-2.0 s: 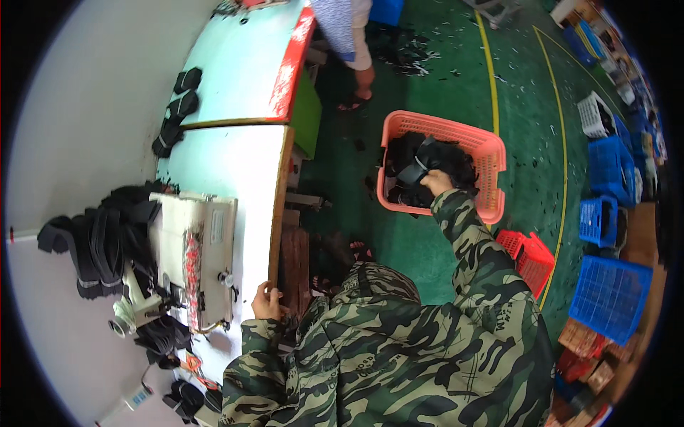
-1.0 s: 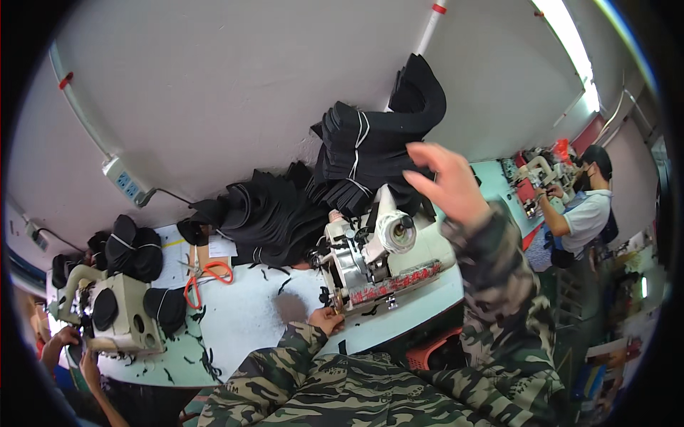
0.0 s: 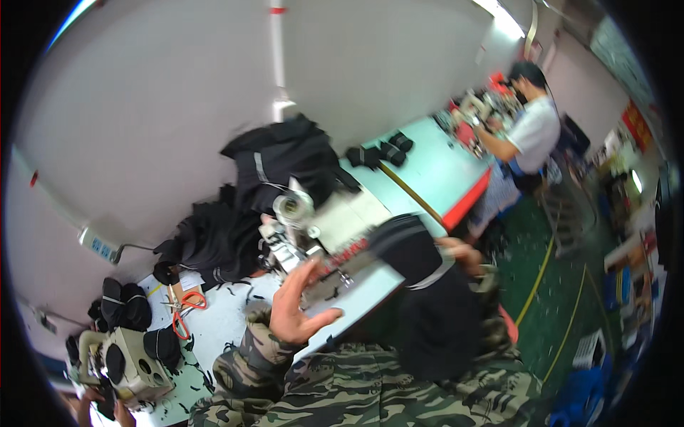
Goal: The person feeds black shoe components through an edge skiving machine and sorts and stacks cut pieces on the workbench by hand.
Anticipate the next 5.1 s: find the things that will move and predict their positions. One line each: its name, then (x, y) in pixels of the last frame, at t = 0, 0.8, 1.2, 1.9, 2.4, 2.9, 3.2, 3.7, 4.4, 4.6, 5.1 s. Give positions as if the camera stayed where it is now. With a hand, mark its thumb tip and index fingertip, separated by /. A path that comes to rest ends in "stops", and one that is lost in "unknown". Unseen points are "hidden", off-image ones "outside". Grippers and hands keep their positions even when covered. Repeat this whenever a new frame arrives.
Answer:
stack of curved black shoe pieces: (430, 299) (447, 369) (447, 368) (360, 301) (323, 310) (242, 327) (262, 322) (260, 321) (255, 312) (252, 314) (262, 321)
left hand: (341, 308)/(322, 264) (450, 378)/(444, 348) (432, 353)/(418, 359) (232, 315)/(229, 313) (306, 323)/(294, 305) (226, 355)/(212, 343) (223, 348)/(213, 338) (252, 331)/(249, 330) (249, 333)/(244, 330) (249, 336)/(246, 333) (246, 326)/(228, 326)
right hand: (456, 257)/(426, 251) (442, 372)/(410, 358) (438, 367)/(407, 353) (374, 299)/(357, 288) (331, 308)/(322, 298) (245, 323)/(242, 313) (250, 312)/(266, 300) (257, 313)/(269, 296) (260, 330)/(267, 329) (258, 334)/(264, 331) (307, 314)/(292, 308)

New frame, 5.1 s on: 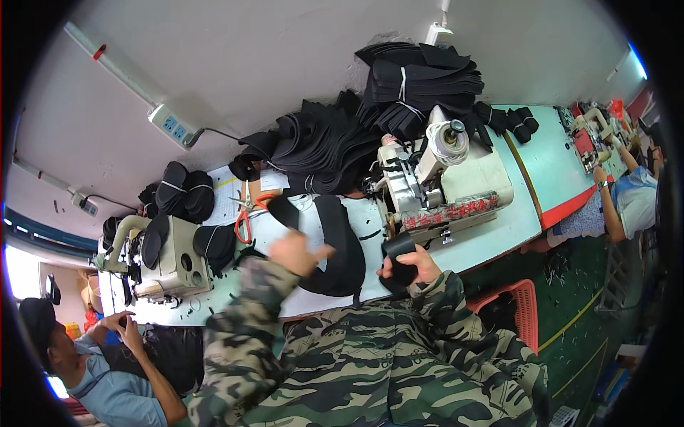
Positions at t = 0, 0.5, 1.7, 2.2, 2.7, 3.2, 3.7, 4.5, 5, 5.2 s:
bunch of glossy black curved pieces: (399, 258) (350, 242) (355, 241) (339, 221) (381, 237) (376, 234) (353, 244) (379, 236) (358, 241) (368, 240)
bunch of black curved pieces: (284, 213) (325, 218) (321, 222) (310, 231) (315, 225) (312, 232) (286, 220) (317, 227) (263, 222) (244, 243)
left hand: (320, 251)/(298, 246) (327, 248)/(324, 252) (324, 254)/(317, 256) (307, 243)/(308, 242) (334, 255)/(315, 255) (313, 253)/(310, 259) (268, 227)/(269, 227) (320, 253)/(313, 257) (248, 220)/(250, 217) (231, 209)/(228, 179)
right hand: (399, 261)/(382, 248) (336, 258)/(339, 255) (342, 261)/(347, 256) (337, 259)/(345, 249) (384, 240)/(370, 229) (358, 254)/(357, 244) (354, 254)/(347, 249) (358, 260)/(364, 259) (355, 255)/(349, 250) (369, 252)/(365, 255)

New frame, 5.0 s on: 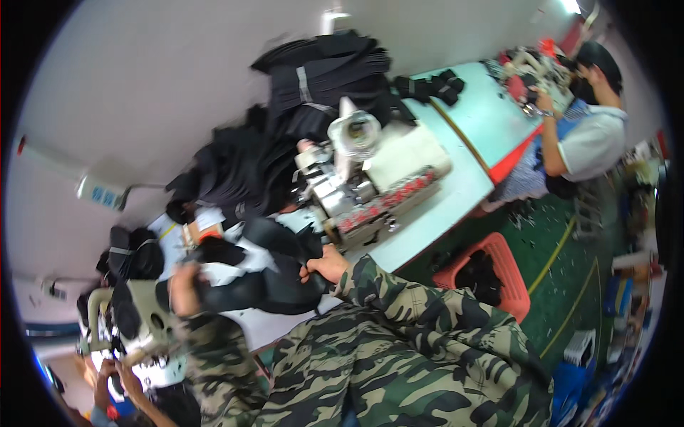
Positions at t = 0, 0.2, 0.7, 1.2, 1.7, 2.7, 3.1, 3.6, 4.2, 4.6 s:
bunch of glossy black curved pieces: (305, 254) (312, 251) (324, 253) (310, 247) (320, 254) (314, 234) (301, 244) (316, 247) (294, 243) (296, 250)
bunch of black curved pieces: (208, 262) (196, 289) (266, 257) (265, 254) (184, 270) (253, 257) (244, 279) (233, 249) (263, 256) (246, 263)
left hand: (194, 264)/(195, 260) (174, 260)/(162, 232) (286, 272)/(282, 270) (271, 269)/(271, 271) (173, 262)/(174, 269) (258, 270)/(264, 269) (241, 271)/(243, 271) (265, 267)/(257, 266) (276, 267)/(280, 275) (238, 266)/(241, 258)
right hand: (306, 268)/(298, 265) (316, 264)/(314, 267) (317, 270)/(319, 268) (287, 281)/(290, 267) (325, 258)/(320, 259) (306, 263)/(309, 258) (305, 263)/(303, 262) (314, 258)/(313, 261) (286, 285)/(288, 266) (298, 272)/(287, 264)

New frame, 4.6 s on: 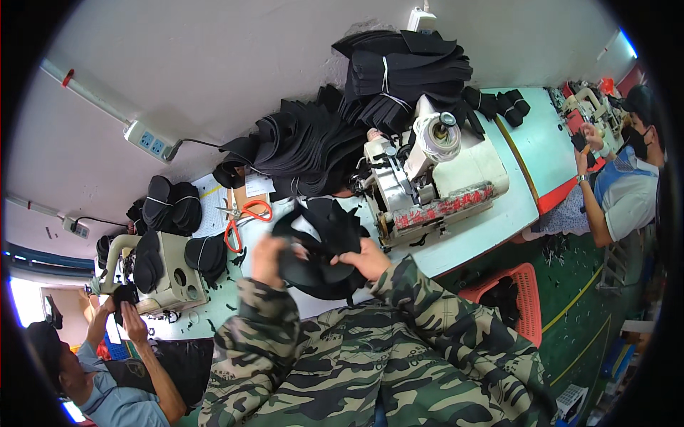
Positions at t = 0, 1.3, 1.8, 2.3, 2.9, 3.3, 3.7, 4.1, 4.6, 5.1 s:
stack of curved black shoe pieces: (329, 256) (335, 257) (330, 254) (330, 256) (336, 258) (336, 258) (331, 258) (334, 251) (346, 254) (338, 260)
bunch of glossy black curved pieces: (344, 237) (376, 232) (352, 233) (341, 226) (365, 248) (382, 232) (365, 225) (347, 233) (367, 239) (382, 234)
bunch of black curved pieces: (291, 240) (311, 229) (301, 234) (311, 236) (214, 229) (312, 232) (303, 234) (307, 245) (295, 223) (304, 232)
left hand: (281, 241)/(286, 233) (327, 257)/(321, 232) (312, 249)/(305, 230) (324, 259)/(312, 241) (222, 228)/(226, 229) (334, 260)/(324, 261) (314, 254)/(311, 261) (295, 244)/(293, 255) (319, 252)/(311, 244) (309, 248)/(304, 238)
right hand: (341, 259)/(332, 249) (371, 249)/(368, 246) (322, 267)/(331, 246) (333, 262)/(327, 250) (372, 262)/(360, 252) (388, 252)/(379, 246) (350, 256)/(350, 242) (337, 257)/(330, 246) (363, 263)/(359, 251) (396, 256)/(378, 243)

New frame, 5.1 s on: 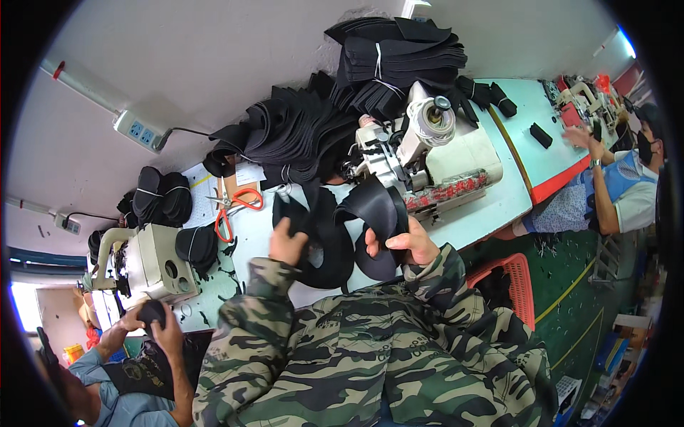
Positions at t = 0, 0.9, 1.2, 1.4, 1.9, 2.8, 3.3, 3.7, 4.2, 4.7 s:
bunch of glossy black curved pieces: (378, 219) (337, 218) (340, 225) (355, 239) (378, 216) (367, 214) (340, 221) (337, 219) (365, 226) (372, 209)
bunch of black curved pieces: (297, 219) (307, 230) (304, 241) (235, 231) (300, 222) (298, 226) (301, 237) (306, 235) (229, 190) (298, 221)
left hand: (303, 235)/(297, 225) (325, 255)/(311, 230) (305, 255)/(293, 217) (206, 227)/(202, 193) (336, 252)/(326, 249) (311, 249)/(309, 252) (300, 246)/(296, 246) (318, 250)/(310, 238) (258, 235)/(258, 234) (309, 246)/(303, 249)
right hand: (393, 241)/(374, 228) (329, 250)/(329, 236) (332, 255)/(328, 241) (363, 245)/(349, 233) (382, 236)/(373, 226) (364, 233)/(361, 225) (335, 240)/(329, 233) (326, 245)/(324, 238) (366, 238)/(359, 236) (367, 232)/(364, 222)

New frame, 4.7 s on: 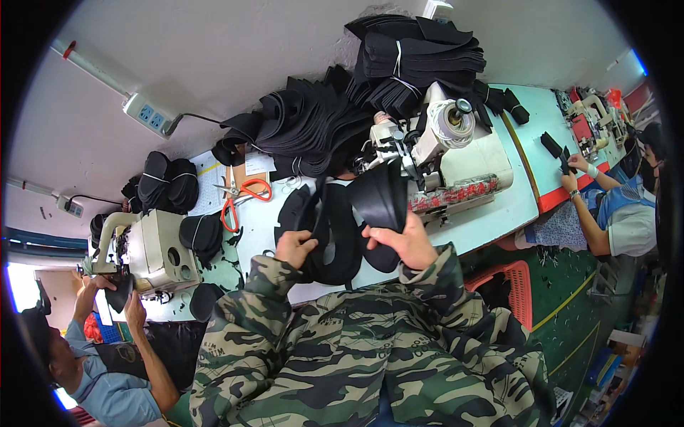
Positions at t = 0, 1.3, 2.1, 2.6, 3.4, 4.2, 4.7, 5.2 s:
stack of curved black shoe pieces: (344, 243) (344, 243) (331, 244) (327, 249) (330, 262) (334, 246) (314, 237) (308, 255)
bunch of glossy black curved pieces: (381, 208) (391, 213) (342, 213) (343, 226) (364, 239) (377, 229) (339, 212) (347, 232)
bunch of black curved pieces: (303, 216) (308, 222) (306, 231) (300, 240) (236, 187) (239, 194) stops
left hand: (314, 242)/(307, 245) (350, 261)/(343, 238) (328, 254)/(318, 225) (311, 255)/(307, 226) (239, 208)/(221, 211) (318, 253)/(320, 254) (297, 250)/(295, 257) (214, 230)/(209, 218)
right hand: (375, 231)/(372, 221) (393, 235)/(386, 221) (329, 245)/(332, 235) (339, 256)/(333, 244) (373, 258)/(363, 246) (385, 252)/(377, 242) (327, 249)/(331, 231) (359, 243)/(348, 236)

